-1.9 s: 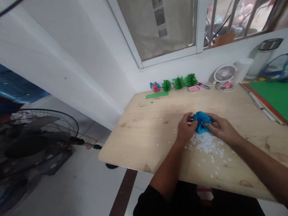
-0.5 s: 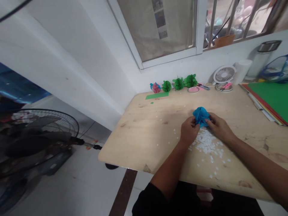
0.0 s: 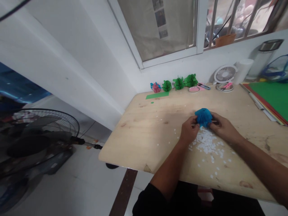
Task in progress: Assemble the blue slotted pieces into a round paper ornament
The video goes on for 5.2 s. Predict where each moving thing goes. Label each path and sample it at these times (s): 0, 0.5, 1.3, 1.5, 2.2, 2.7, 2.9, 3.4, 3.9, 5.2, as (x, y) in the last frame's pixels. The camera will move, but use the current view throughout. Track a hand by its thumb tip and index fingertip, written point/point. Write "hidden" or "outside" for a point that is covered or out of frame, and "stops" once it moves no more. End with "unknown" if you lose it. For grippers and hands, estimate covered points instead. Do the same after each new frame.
blue slotted paper ornament: (204, 117) (203, 117) (201, 117) (201, 117) stops
right hand: (208, 124)/(203, 114) (207, 124)/(201, 116) (210, 119)/(211, 115) (209, 121)/(207, 120) (208, 122)/(204, 120) (208, 122)/(204, 119) (207, 123)/(204, 120) (207, 123)/(203, 120) (207, 124)/(202, 122) (204, 122)/(201, 117)

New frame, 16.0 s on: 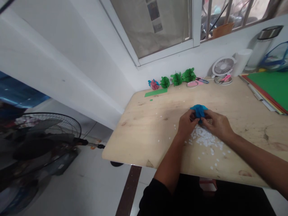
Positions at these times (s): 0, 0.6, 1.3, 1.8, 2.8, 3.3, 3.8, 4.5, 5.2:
left hand: (199, 120)/(198, 114) (198, 120)/(198, 114) (199, 120)/(200, 114) (201, 118)/(203, 111) (197, 118)/(194, 109) (197, 113)/(192, 110) (196, 114)/(192, 112) (194, 114)/(192, 111) (195, 116)/(194, 114)
right hand: (203, 118)/(200, 115) (203, 118)/(201, 113) (202, 119)/(202, 113) (207, 114)/(206, 112) (203, 115)/(203, 108) (200, 118)/(200, 115) (202, 118)/(202, 117) (200, 118)/(199, 112) (200, 119)/(197, 113)

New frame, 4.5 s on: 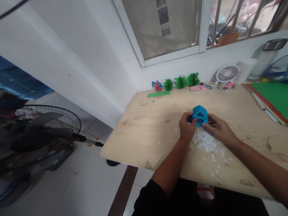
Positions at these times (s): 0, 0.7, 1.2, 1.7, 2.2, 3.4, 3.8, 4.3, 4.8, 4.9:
right hand: (202, 123)/(202, 117) (203, 124)/(200, 118) (203, 123)/(201, 118) (203, 123)/(201, 118) (203, 123)/(200, 118) (201, 124)/(197, 118) (205, 121)/(202, 118) (211, 115)/(210, 114) stops

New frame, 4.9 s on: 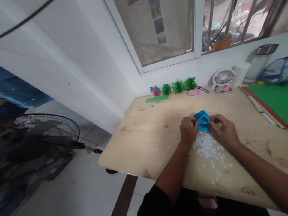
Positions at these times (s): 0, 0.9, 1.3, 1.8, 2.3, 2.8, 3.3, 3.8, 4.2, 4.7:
left hand: (196, 122)/(197, 121) (199, 123)/(197, 122) (199, 122)/(199, 122) (199, 122)/(201, 123) (200, 121)/(201, 123) (202, 122)/(203, 123) (204, 124)/(205, 123) (202, 123)/(203, 122) (202, 124)/(205, 121) (198, 123)/(200, 118)

